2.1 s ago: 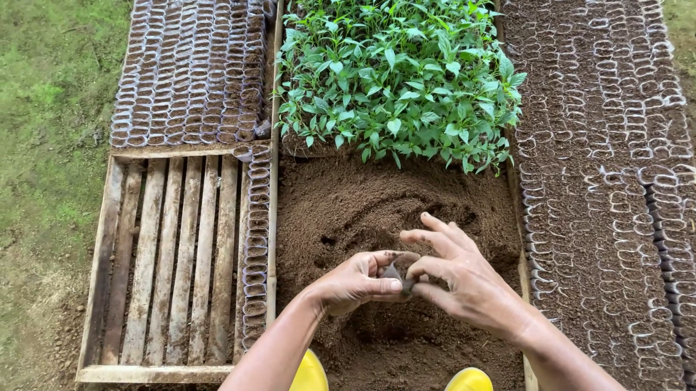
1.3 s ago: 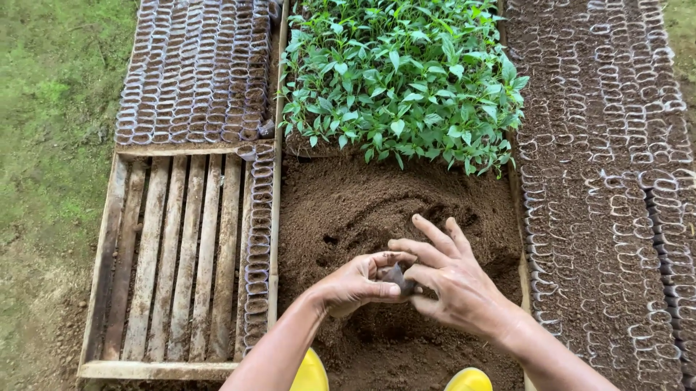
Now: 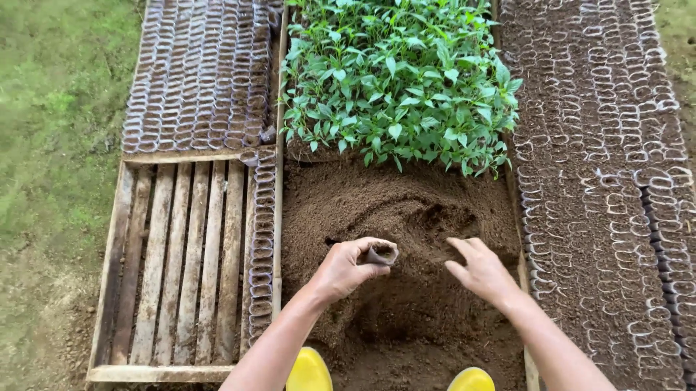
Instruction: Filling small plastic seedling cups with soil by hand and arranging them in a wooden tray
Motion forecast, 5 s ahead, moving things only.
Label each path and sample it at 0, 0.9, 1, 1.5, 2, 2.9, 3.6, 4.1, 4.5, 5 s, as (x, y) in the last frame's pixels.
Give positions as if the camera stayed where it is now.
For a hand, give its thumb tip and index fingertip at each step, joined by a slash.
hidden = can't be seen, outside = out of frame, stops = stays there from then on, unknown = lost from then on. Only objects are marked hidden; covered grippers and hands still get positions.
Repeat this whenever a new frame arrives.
small plastic seedling cup: (381, 255) (411, 254) (421, 244) (411, 260) (406, 262) (414, 280) (426, 275) (429, 309) (415, 295) (410, 284)
left hand: (390, 271)/(394, 244) (425, 276)/(429, 239) (434, 277)/(439, 243) (422, 280)/(426, 251) (417, 280)/(426, 254) (429, 295)/(438, 291) (423, 293)/(438, 243) (422, 310)/(428, 279) (424, 303)/(433, 272) (421, 285)/(433, 271)
right hand: (445, 264)/(444, 240) (511, 167)/(466, 184) (507, 169)/(458, 189) (459, 270)/(407, 237) (456, 281)/(401, 243) (466, 300)/(415, 252) (439, 280)/(432, 274) (443, 292)/(431, 293) (468, 295)/(412, 275) (464, 295)/(406, 261)

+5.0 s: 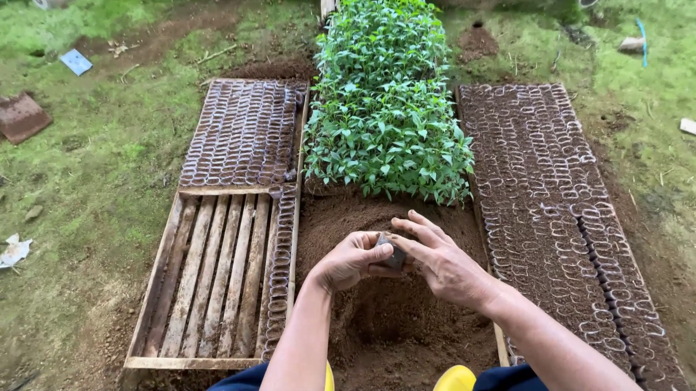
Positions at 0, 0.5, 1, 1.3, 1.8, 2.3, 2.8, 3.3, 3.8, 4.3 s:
small plastic seedling cup: (390, 251) (383, 239) (381, 238) (387, 241) (391, 244) (387, 241) (383, 248) (381, 244) (389, 236) (390, 257)
left hand: (396, 245)/(405, 242) (392, 248)/(392, 229) (393, 252)/(393, 232) (398, 256)/(399, 238) (399, 256)/(403, 236) (393, 254)/(401, 237) (392, 257)/(399, 245) (394, 253)/(398, 240) (394, 246)/(399, 228) (385, 251)/(401, 245)
right hand: (428, 262)/(388, 235) (422, 242)/(407, 222) (419, 264)/(420, 261) (412, 232)/(404, 226) (419, 227)/(394, 214) (426, 251)/(389, 227) (427, 259)/(379, 235) (429, 251)/(378, 234) (394, 241)/(390, 227) (397, 248)/(398, 246)

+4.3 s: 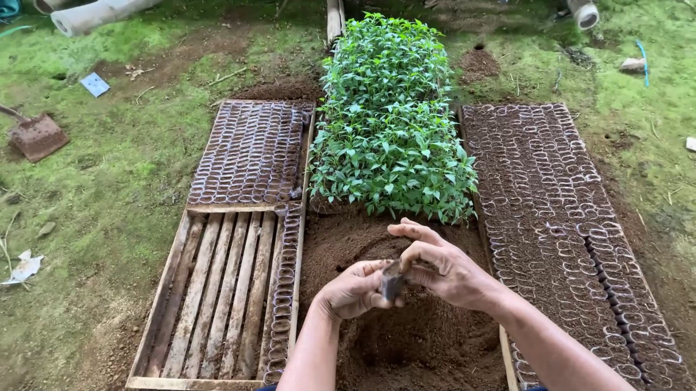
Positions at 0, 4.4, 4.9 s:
left hand: (388, 275)/(404, 268) (268, 218)/(264, 205) (307, 249)/(330, 238)
right hand: (399, 273)/(400, 271) (511, 296)/(496, 302) outside/(509, 381)

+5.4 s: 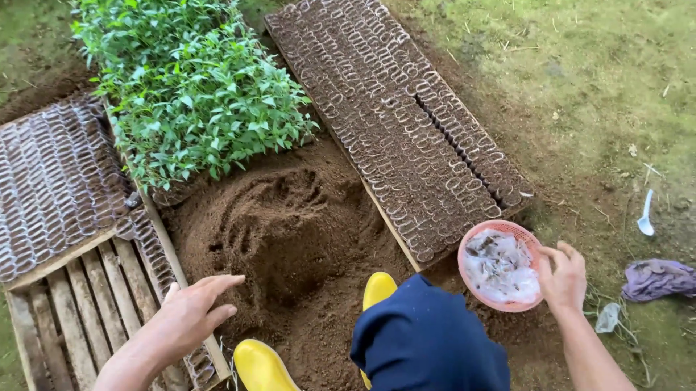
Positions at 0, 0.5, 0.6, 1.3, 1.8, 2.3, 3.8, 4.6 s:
small plastic seedling cup: hidden hidden (529, 247) (258, 202) (212, 242) (215, 245) (225, 240) (243, 265)
left hand: (234, 307)/(244, 276) (222, 320)/(231, 286) (221, 322)/(228, 289) (231, 248)/(228, 222) (211, 249)/(210, 256) (215, 249)/(211, 259) (220, 253)/(210, 226) (238, 274)/(235, 275)
right hand: (541, 257)/(539, 252) (527, 254)/(524, 257) (534, 252)/(531, 256) (276, 200)/(270, 199) (232, 251)/(202, 247) (212, 249)/(220, 248) (242, 245)/(240, 237) (252, 255)/(231, 254)

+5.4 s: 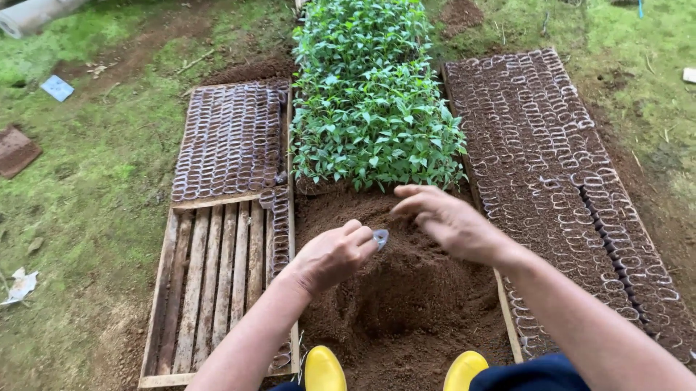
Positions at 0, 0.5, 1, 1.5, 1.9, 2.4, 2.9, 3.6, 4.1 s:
small plastic seedling cup: (378, 238) (377, 238) (381, 248) (388, 248) (379, 257) (377, 255) (382, 252) (377, 248) (384, 253)
left hand: (372, 246)/(368, 251) (369, 245)/(368, 250) (377, 254)/(374, 258) (378, 256)/(379, 260) (373, 264)/(374, 267) (374, 260)/(375, 264) (376, 258)/(379, 264) stops
right hand: (418, 215)/(392, 211) (464, 273)/(455, 277) (424, 229)/(411, 237) (383, 221)/(383, 233) (420, 219)/(415, 231) (443, 246)/(460, 255) (403, 226)/(394, 237) (390, 252)/(378, 245) (427, 238)/(424, 231)

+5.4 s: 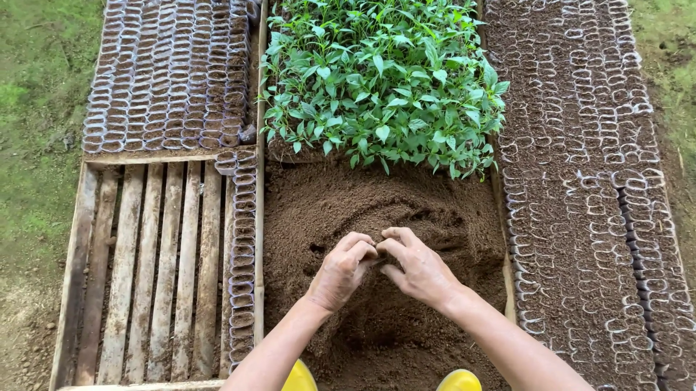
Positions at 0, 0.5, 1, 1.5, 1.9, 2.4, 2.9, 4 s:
small plastic seedling cup: (376, 253) (375, 257) (378, 269) (382, 277) (382, 278) (379, 277) (380, 276) (368, 260)
left hand: (379, 259)/(375, 256) (388, 271)/(383, 239) (392, 286)/(392, 264) (383, 294)/(391, 275) (386, 298)/(391, 280) (388, 296)/(394, 281) (390, 296)/(396, 272) (385, 272)/(386, 249)
right hand: (387, 269)/(379, 252) (381, 267)/(382, 258) (414, 271)/(384, 271) (399, 291)/(385, 282) (409, 287)/(402, 274) (419, 295)/(377, 276) (402, 285)/(393, 277) (425, 270)/(422, 253)

